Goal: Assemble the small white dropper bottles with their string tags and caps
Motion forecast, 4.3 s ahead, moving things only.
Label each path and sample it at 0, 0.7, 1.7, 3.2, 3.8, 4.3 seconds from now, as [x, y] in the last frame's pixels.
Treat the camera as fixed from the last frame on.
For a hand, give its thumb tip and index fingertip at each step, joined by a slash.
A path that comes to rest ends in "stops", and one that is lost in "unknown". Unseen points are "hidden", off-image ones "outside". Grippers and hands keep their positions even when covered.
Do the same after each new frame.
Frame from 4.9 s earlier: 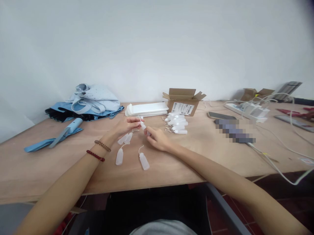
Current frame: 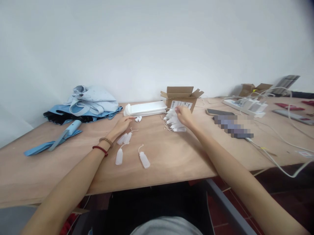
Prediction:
small white dropper bottle with string: [144, 160] [144, 160] [145, 160] [150, 135] [149, 126] [149, 126]
small white bottle cap: hidden hidden [132, 118] [147, 133] [146, 125] [146, 125]
right hand: [176, 109]/[174, 110] [156, 123]/[154, 122] [143, 169]/[141, 154] [152, 139]/[153, 137] [150, 127]/[149, 126] [151, 126]/[150, 124]

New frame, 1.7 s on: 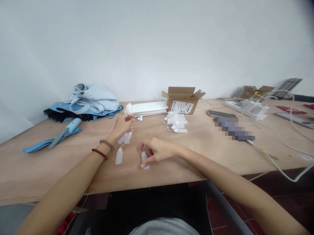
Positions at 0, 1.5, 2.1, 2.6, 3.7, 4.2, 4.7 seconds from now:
small white dropper bottle with string: [145, 161] [151, 135] [150, 126] [149, 126] [151, 124] [151, 126] [154, 120]
small white bottle cap: [133, 117] [147, 133] [147, 125] [146, 125] [147, 123] [147, 127] [151, 120]
left hand: [135, 119]/[135, 119] [150, 131]/[148, 134] [148, 126]/[147, 126] [148, 122]/[148, 129] [149, 123]/[148, 128] [149, 124]/[147, 132] [144, 119]/[143, 126]
right hand: [143, 169]/[141, 154] [152, 139]/[153, 137] [151, 127]/[149, 126] [152, 126]/[150, 124] [152, 123]/[151, 128] [150, 126]/[150, 130] [157, 119]/[155, 120]

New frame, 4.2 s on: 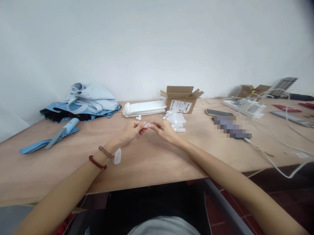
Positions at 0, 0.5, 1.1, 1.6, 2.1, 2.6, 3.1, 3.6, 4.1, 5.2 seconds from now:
small white dropper bottle with string: [149, 125] [153, 119] [173, 113] [170, 113] hidden hidden hidden hidden hidden hidden
small white dropper bottle with string: [118, 156] [118, 156] [118, 156] [118, 156] [118, 156] [117, 155] [139, 152] [148, 136] [148, 129] [145, 127]
small white bottle cap: [145, 126] [150, 119] hidden hidden hidden hidden hidden hidden hidden hidden
small white bottle cap: hidden hidden hidden hidden [140, 120] [134, 115] [137, 117] [141, 125] [141, 118] [143, 124]
left hand: [147, 123]/[146, 132] [143, 119]/[141, 126] [134, 121]/[137, 121] [140, 119]/[142, 118] [139, 120]/[142, 120] [135, 117]/[135, 116] [137, 118]/[138, 117] [143, 123]/[143, 124] [143, 115]/[142, 116] [145, 123]/[145, 125]
right hand: [149, 125]/[149, 129] [155, 119]/[154, 119] [176, 112]/[176, 110] [169, 112]/[167, 111] [139, 139]/[136, 136] [110, 168]/[116, 150] [139, 159]/[138, 147] [148, 142]/[146, 133] [149, 134]/[144, 124] [153, 134]/[142, 128]

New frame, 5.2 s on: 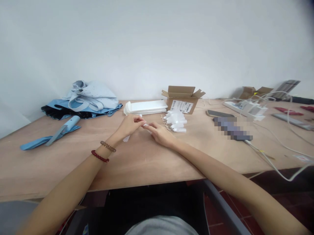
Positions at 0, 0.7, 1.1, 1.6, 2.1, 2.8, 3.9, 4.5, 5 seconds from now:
small white dropper bottle with string: [146, 126] [151, 123] [149, 122] [151, 122] [151, 121] [151, 123] [152, 123] [153, 120] [175, 111]
left hand: [146, 122]/[146, 124] [146, 122]/[144, 119] [146, 117]/[147, 121] [149, 124]/[148, 122] [148, 117]/[149, 126] [149, 119]/[148, 126] [150, 120]/[148, 128] [149, 119]/[144, 126] [141, 115]/[141, 120]
right hand: [154, 133]/[142, 127] [153, 126]/[152, 121] [152, 123]/[152, 122] [155, 119]/[154, 125] [156, 118]/[156, 125] [154, 120]/[157, 128] [152, 122]/[154, 128] [154, 121]/[154, 123] [176, 111]/[174, 108]

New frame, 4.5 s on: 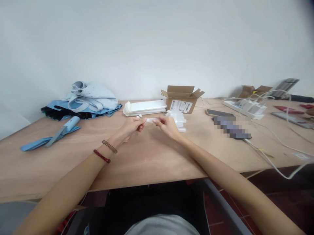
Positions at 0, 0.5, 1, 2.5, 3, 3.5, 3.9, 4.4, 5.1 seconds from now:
small white dropper bottle with string: [152, 120] [175, 110] [177, 110] hidden hidden hidden hidden hidden hidden
small white dropper bottle with string: [127, 137] [127, 137] [127, 137] [128, 135] [142, 126] [144, 122] [146, 119] [143, 125] [143, 125]
small white bottle cap: hidden hidden hidden [131, 117] [139, 119] [142, 119] stops
left hand: [148, 119]/[144, 126] [141, 116]/[141, 120] [133, 115]/[134, 119] [134, 118]/[132, 116] [140, 119]/[138, 118] [144, 120]/[141, 118] [145, 120]/[142, 118] [143, 117]/[141, 115] [143, 117]/[140, 116]
right hand: [154, 121]/[153, 123] [175, 111]/[173, 108] [181, 109]/[178, 106] [128, 140]/[128, 138] [144, 135]/[142, 132] [147, 132]/[144, 130] [149, 128]/[146, 126] [146, 131]/[144, 120] [146, 132]/[142, 120]

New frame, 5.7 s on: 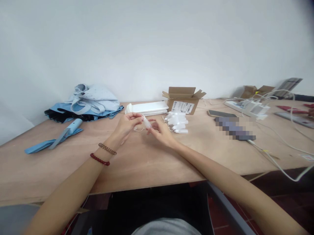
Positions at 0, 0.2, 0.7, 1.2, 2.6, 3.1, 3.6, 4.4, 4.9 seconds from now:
small white bottle cap: [144, 117] [144, 117] [144, 119] [142, 123] [145, 121] [145, 123] [146, 122] [146, 125] [148, 124]
left hand: [144, 118]/[142, 117] [144, 118]/[141, 118] [145, 119]/[138, 118] [146, 119]/[138, 120] [146, 118]/[145, 125] [147, 120]/[146, 127] [150, 123]/[149, 125] [149, 119]/[146, 130] [149, 123]/[149, 126]
right hand: [148, 129]/[147, 122] [149, 127]/[147, 121] [152, 122]/[151, 121] [151, 124]/[151, 122] [153, 118]/[155, 122] [152, 121]/[153, 122] [154, 121]/[155, 127] stops

